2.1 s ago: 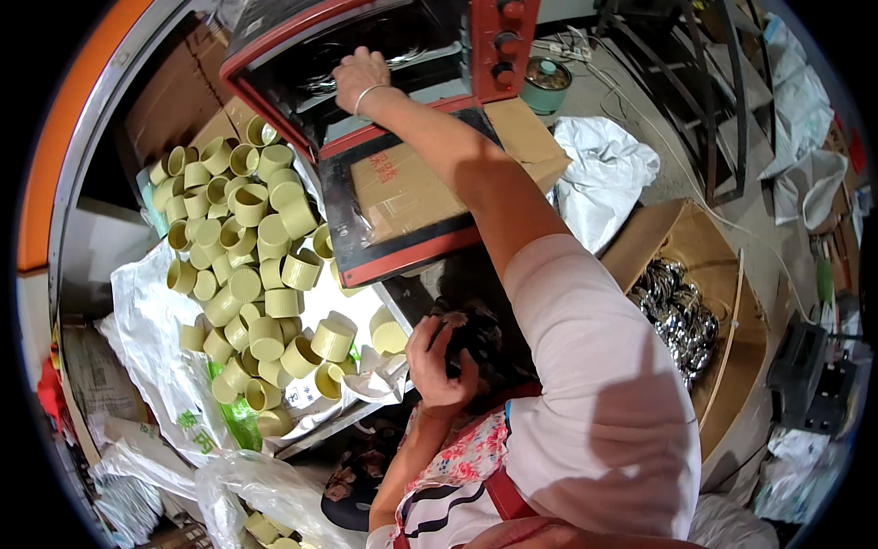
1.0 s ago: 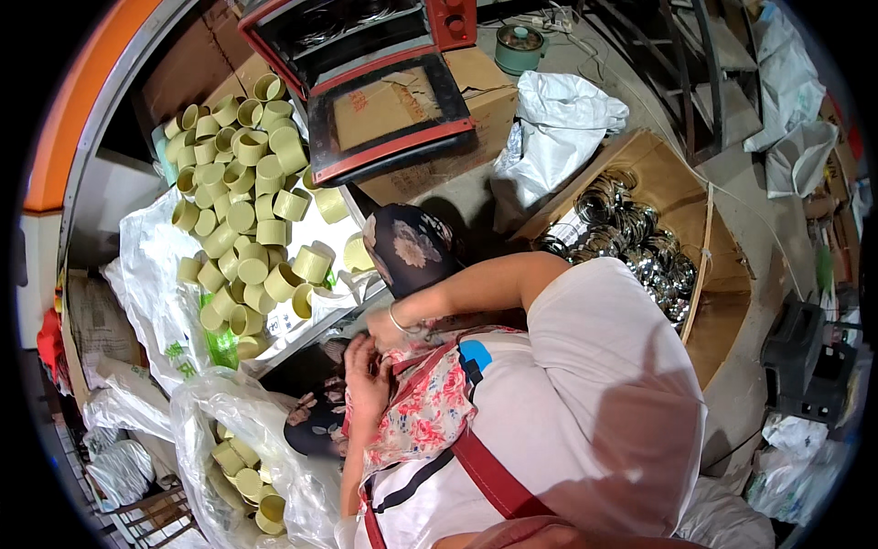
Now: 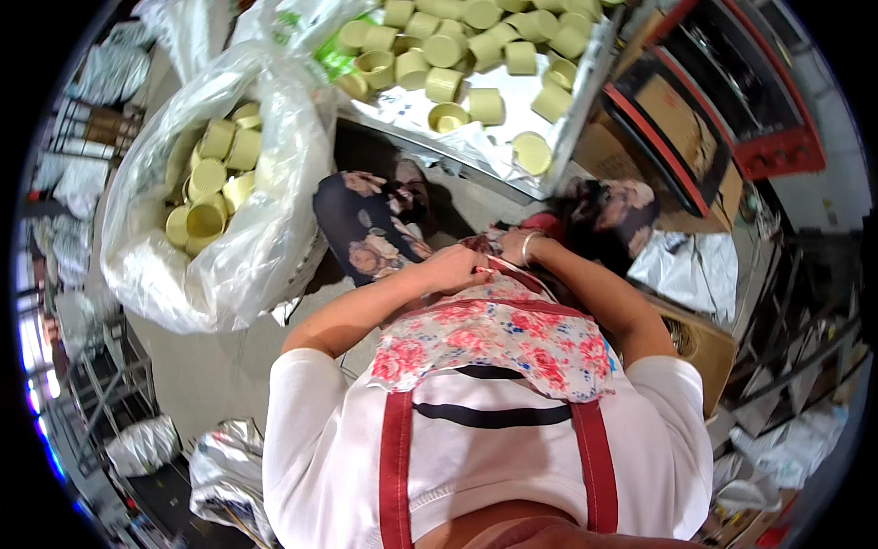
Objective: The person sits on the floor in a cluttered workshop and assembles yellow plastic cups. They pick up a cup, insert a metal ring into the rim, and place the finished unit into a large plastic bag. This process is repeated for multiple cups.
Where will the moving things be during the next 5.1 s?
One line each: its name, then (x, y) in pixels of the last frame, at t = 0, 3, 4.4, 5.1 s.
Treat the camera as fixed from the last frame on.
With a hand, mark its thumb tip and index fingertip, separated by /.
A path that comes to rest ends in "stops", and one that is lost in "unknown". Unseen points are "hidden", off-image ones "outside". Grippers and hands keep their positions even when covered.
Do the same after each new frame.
gray work glove: hidden hidden (507, 5) (443, 52)
left hand: (489, 276)/(482, 274) outside outside (409, 51)/(412, 56)
right hand: (485, 268)/(492, 249) outside (507, 43)/(513, 33) (546, 12)/(558, 15)

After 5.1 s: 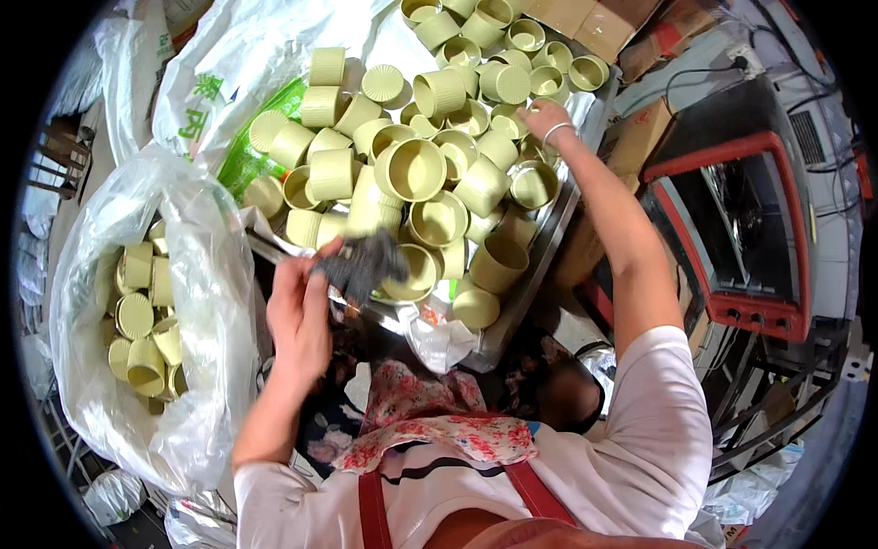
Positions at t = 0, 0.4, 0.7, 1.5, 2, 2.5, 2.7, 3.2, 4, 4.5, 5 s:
gray work glove: (364, 265) (337, 232) (336, 231) (245, 287) (198, 339) (336, 379) (378, 390) (420, 404) (401, 404) (389, 404) (417, 383)
left hand: (316, 273)/(322, 273) (297, 253)/(296, 259) (295, 241)/(296, 248) (223, 308)/(228, 300) (173, 349)/(175, 343) (279, 351)/(302, 354) (314, 350)/(329, 362) (387, 401)/(390, 390) (396, 395)/(398, 397) (376, 401)/(381, 395) (415, 428)/(415, 422)
right hand: (517, 109)/(531, 108) (529, 56)/(537, 74) (485, 67)/(487, 66) (382, 175)/(373, 145) (348, 355)/(345, 334) (366, 388)/(364, 354) (414, 378)/(402, 369) (432, 375)/(426, 369) (403, 441)/(405, 434) (399, 423)/(402, 412) (419, 382)/(409, 375)

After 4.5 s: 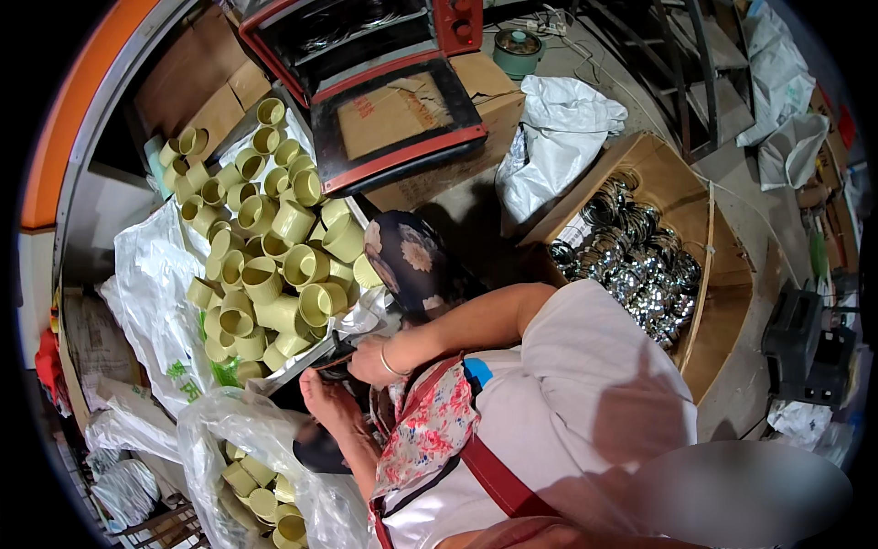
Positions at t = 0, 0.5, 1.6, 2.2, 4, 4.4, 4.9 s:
gray work glove: (338, 369) (322, 340) (300, 327) (344, 316) (343, 328) hidden hidden
left hand: (309, 371)/(314, 367) (346, 364)/(350, 362) (368, 350)/(378, 361) (349, 351)/(341, 347) (370, 357)/(362, 356) (359, 356)/(353, 345) (298, 354)/(294, 351)
right hand: (374, 376)/(372, 368) (335, 340)/(326, 343) (304, 323)/(305, 336) (357, 355)/(360, 345) (340, 356)/(321, 342) (339, 235)/(325, 223) (474, 27)/(492, 26)

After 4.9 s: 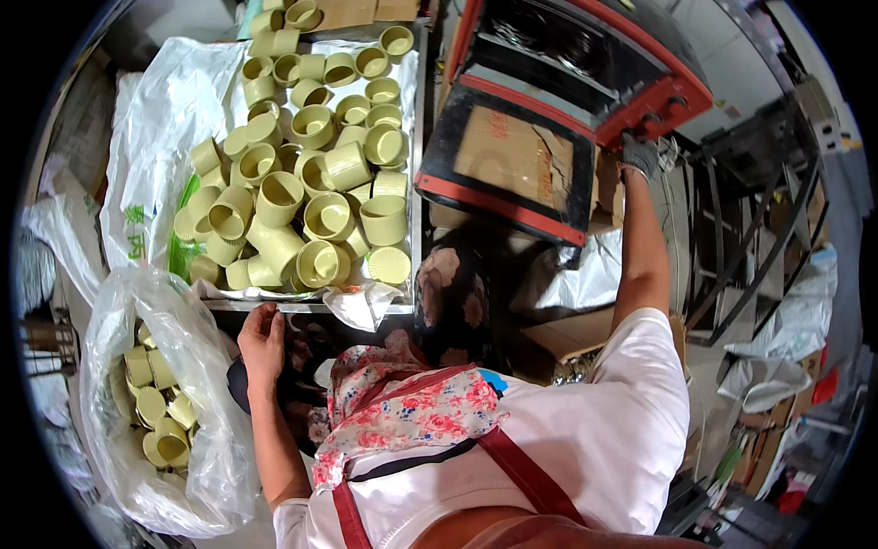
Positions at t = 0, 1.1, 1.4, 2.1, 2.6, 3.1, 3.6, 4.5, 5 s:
yellow ribbed plastic cup: (322, 264) (322, 264) (322, 264) (318, 260) (299, 254) (302, 248) (303, 245) (304, 242) (300, 248)
left hand: (277, 316)/(273, 309) (212, 362)/(213, 364) (188, 297)/(178, 287) (304, 297)/(300, 272) (305, 275)/(297, 272) (313, 270)/(300, 268) stops
right hand: (625, 131)/(635, 140) (593, 118)/(586, 124) (371, 173)/(375, 163) (342, 274)/(344, 267) (443, 103)/(448, 100) (563, 59)/(571, 49) (573, 53)/(573, 38) (600, 59)/(618, 62) (511, 38)/(515, 30)

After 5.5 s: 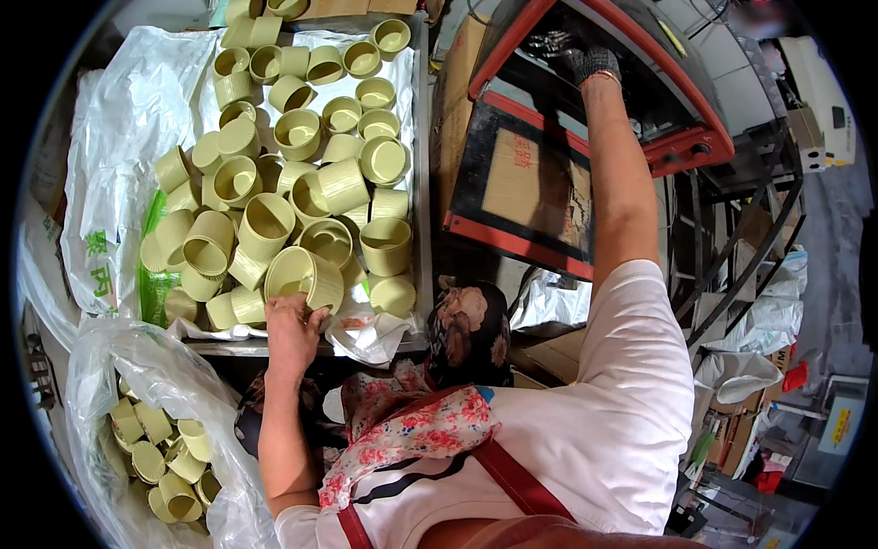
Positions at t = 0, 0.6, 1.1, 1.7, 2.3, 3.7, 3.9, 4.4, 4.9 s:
yellow ribbed plastic cup: (305, 283) (304, 284) (305, 285) (307, 282) (309, 279) (325, 282) (322, 286) (321, 308) (318, 300)
left hand: (324, 311)/(309, 311) (323, 313)/(309, 313) (322, 315)/(306, 318) (325, 309)/(308, 312) (328, 305)/(311, 306) (336, 300)/(316, 298) (334, 300)/(317, 294) (331, 315)/(310, 297) (328, 308)/(310, 298)
right hand: (563, 37)/(566, 37) (579, 67)/(587, 68) (642, 100)/(644, 104) (617, 81)/(615, 76) (618, 79)/(617, 75) (412, 340)/(419, 330) (395, 334)/(407, 321) (388, 321)/(398, 309) (389, 328)/(402, 312)

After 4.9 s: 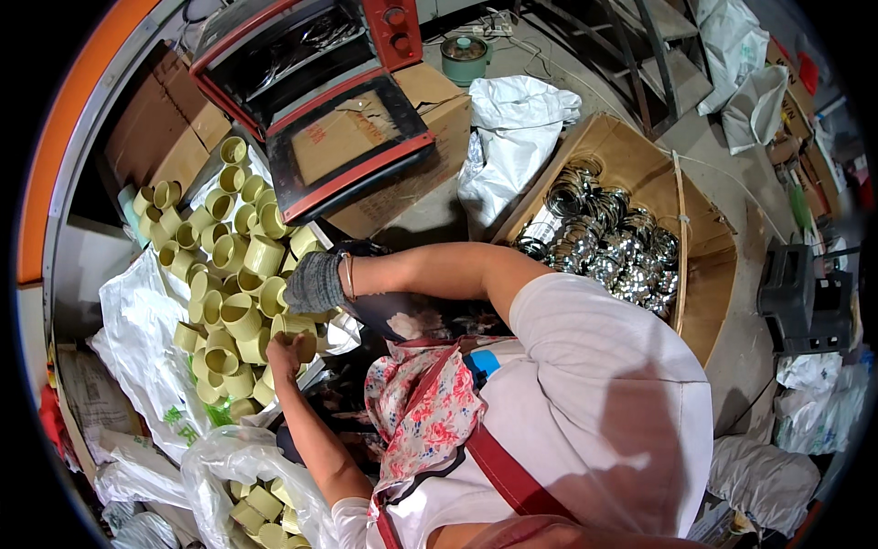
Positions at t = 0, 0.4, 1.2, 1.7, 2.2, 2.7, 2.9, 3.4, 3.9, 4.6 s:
yellow ribbed plastic cup: (294, 336) (292, 338) (291, 339) (294, 338) (291, 342) (285, 347) (276, 351) (254, 335) (334, 386) (362, 415)
shiny metal ring: hidden hidden hidden hidden hidden hidden hidden (288, 50) (298, 353) (346, 402)
left hand: (302, 337)/(290, 340) (299, 338)/(288, 342) (300, 340)/(289, 345) (301, 338)/(289, 343) (300, 339)/(291, 347) (289, 351)/(280, 350) (284, 356)/(277, 354) (262, 349)/(256, 348) (303, 385)/(302, 380) (337, 418)/(336, 402)
right hand: (298, 312)/(305, 296) (296, 312)/(303, 296) (297, 315)/(302, 303) (304, 313)/(307, 305) (305, 317)/(295, 308) (306, 79)/(308, 70) (320, 33)/(319, 30) (305, 55)/(304, 51) (326, 352)/(312, 355) (358, 401)/(358, 394)

